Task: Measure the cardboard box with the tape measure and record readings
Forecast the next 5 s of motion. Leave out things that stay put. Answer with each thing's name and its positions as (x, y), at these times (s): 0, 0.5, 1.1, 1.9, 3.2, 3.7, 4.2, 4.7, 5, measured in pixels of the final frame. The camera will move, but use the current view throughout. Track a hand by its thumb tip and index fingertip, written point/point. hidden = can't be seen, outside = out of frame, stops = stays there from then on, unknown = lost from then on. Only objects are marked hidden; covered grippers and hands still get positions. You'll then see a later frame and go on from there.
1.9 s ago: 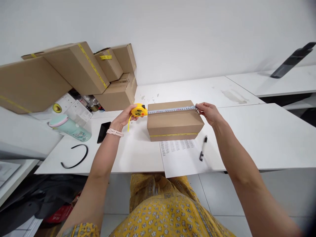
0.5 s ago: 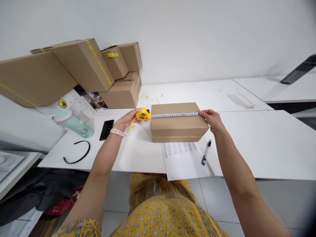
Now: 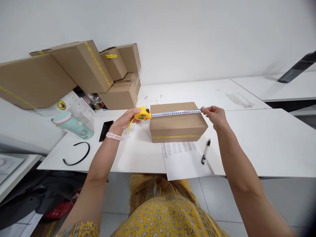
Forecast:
yellow tape measure: (143, 115) (183, 141) (188, 139) (187, 139) (146, 120) (174, 139) stops
cardboard box with yellow tape: (177, 121) (177, 121) (177, 121) (177, 121) (177, 117) (174, 107) stops
left hand: (142, 111)/(146, 113) (188, 139)/(188, 139) (195, 133)/(192, 134) (195, 134)/(191, 134) (149, 118)/(146, 114) (179, 141)/(174, 133) (182, 137)/(177, 131) (181, 140)/(176, 132) (180, 140)/(176, 133)
right hand: (200, 107)/(206, 111) (175, 102)/(179, 104) (173, 102)/(179, 105) (173, 102)/(178, 105) (194, 104)/(197, 103) (184, 93)/(181, 95) (183, 93)/(174, 91) stops

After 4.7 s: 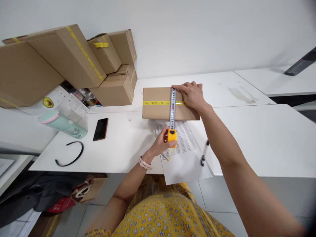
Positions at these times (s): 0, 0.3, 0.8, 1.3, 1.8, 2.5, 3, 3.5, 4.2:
yellow tape measure: (172, 138) (172, 138) (168, 162) (174, 181) (170, 161) (161, 114) stops
cardboard box with yellow tape: (170, 103) (170, 103) (168, 115) stops
black and clear pen: (205, 153) (205, 153) (205, 153) (205, 153) (205, 153) (217, 168) (185, 155) (184, 158) (183, 158)
left hand: (178, 142)/(174, 132) (177, 142)/(174, 133) (175, 174)/(170, 152) (178, 199)/(180, 169) (175, 176)/(170, 144) (167, 149)/(170, 145) (169, 176)/(171, 167) (167, 172)/(171, 166) (166, 172)/(171, 167)
right hand: (181, 88)/(172, 87) (182, 88)/(172, 88) (176, 108)/(176, 100) (211, 135)/(203, 136) (193, 152)/(196, 159) (206, 161)/(204, 154) (169, 153)/(170, 157) (170, 155)/(176, 160) (170, 156)/(175, 161)

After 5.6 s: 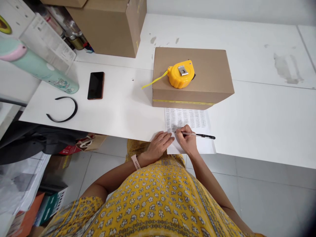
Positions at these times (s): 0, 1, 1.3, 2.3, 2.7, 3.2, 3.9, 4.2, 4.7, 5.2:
yellow tape measure: (181, 74) (181, 74) (181, 74) (181, 74) (181, 74) (181, 74) (181, 74) (181, 74) (181, 74) (189, 75)
black and clear pen: (197, 134) (200, 134) (197, 132) (197, 132) (198, 132) (198, 132) (197, 132) (200, 131) (219, 134) (236, 145)
left hand: (168, 143)/(173, 139) (169, 142)/(173, 139) (169, 143)/(174, 139) (169, 143)/(174, 140) (169, 143)/(174, 140) (169, 144)/(174, 139) (169, 144)/(174, 140) (169, 143)/(174, 139) (168, 120)/(176, 115) (201, 72)/(192, 60)
right hand: (177, 130)/(181, 134) (179, 129)/(182, 130) (178, 129)/(181, 133) (177, 129)/(181, 133) (179, 128)/(182, 133) (178, 129)/(182, 133) (179, 128)/(182, 133) (183, 127)/(185, 132) (224, 128)/(219, 121) (255, 119)/(248, 111)

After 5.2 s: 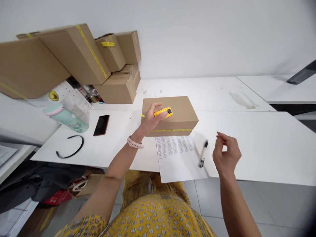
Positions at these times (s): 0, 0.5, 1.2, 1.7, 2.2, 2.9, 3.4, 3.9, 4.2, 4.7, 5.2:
yellow tape measure: (163, 113) (165, 119) (132, 109) (133, 109) (133, 107) (178, 142) (184, 145) (142, 139) (135, 121) (167, 155) (173, 161)
cardboard box with yellow tape: (169, 117) (169, 117) (169, 117) (169, 117) (169, 117) (169, 117) (169, 117) (169, 117) (171, 117) (170, 111) (171, 110)
left hand: (168, 111)/(164, 105) (165, 109)/(166, 110) (134, 103)/(135, 107) (135, 102)/(137, 107) (136, 101)/(137, 105) (187, 137)/(185, 140) (191, 137)/(187, 139) (147, 139)/(141, 134) (138, 117)/(138, 114) (176, 158)/(171, 149) (181, 165)/(176, 155)
right hand: (218, 137)/(214, 132) (189, 105)/(185, 117) (188, 103)/(193, 108) (187, 104)/(191, 110) (190, 101)/(195, 108) (172, 91)/(174, 97) (169, 94)/(173, 99) (205, 109)/(195, 110) (191, 101)/(192, 101) (191, 95)/(184, 94) (188, 95)/(177, 91)

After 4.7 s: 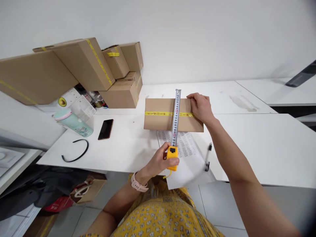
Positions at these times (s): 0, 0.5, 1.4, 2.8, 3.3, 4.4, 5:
yellow tape measure: (172, 158) (178, 164) (181, 164) (176, 200) (178, 223) (161, 149) (161, 149)
black and clear pen: (208, 157) (208, 157) (208, 157) (208, 157) (208, 157) (214, 182) (189, 161)
left hand: (181, 160)/(176, 152) (187, 167)/(181, 158) (190, 173)/(182, 160) (184, 215)/(180, 195) outside/(176, 191) (179, 186)/(178, 171) (175, 176)/(179, 168)
right hand: (193, 100)/(186, 99) (190, 100)/(179, 96) (190, 101)/(180, 98) (225, 121)/(204, 117) (206, 197)/(203, 186) (196, 170)/(199, 165) (172, 158)/(177, 158)

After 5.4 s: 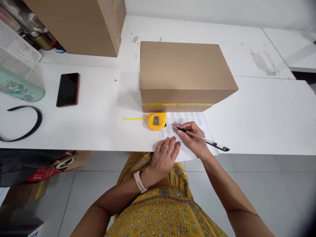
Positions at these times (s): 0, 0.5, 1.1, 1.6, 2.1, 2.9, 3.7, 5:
black and clear pen: (201, 138) (208, 136) (208, 138) (207, 137) (209, 136) (208, 135) (206, 133) (206, 133)
right hand: (177, 131)/(180, 129) (178, 132)/(184, 135) stops

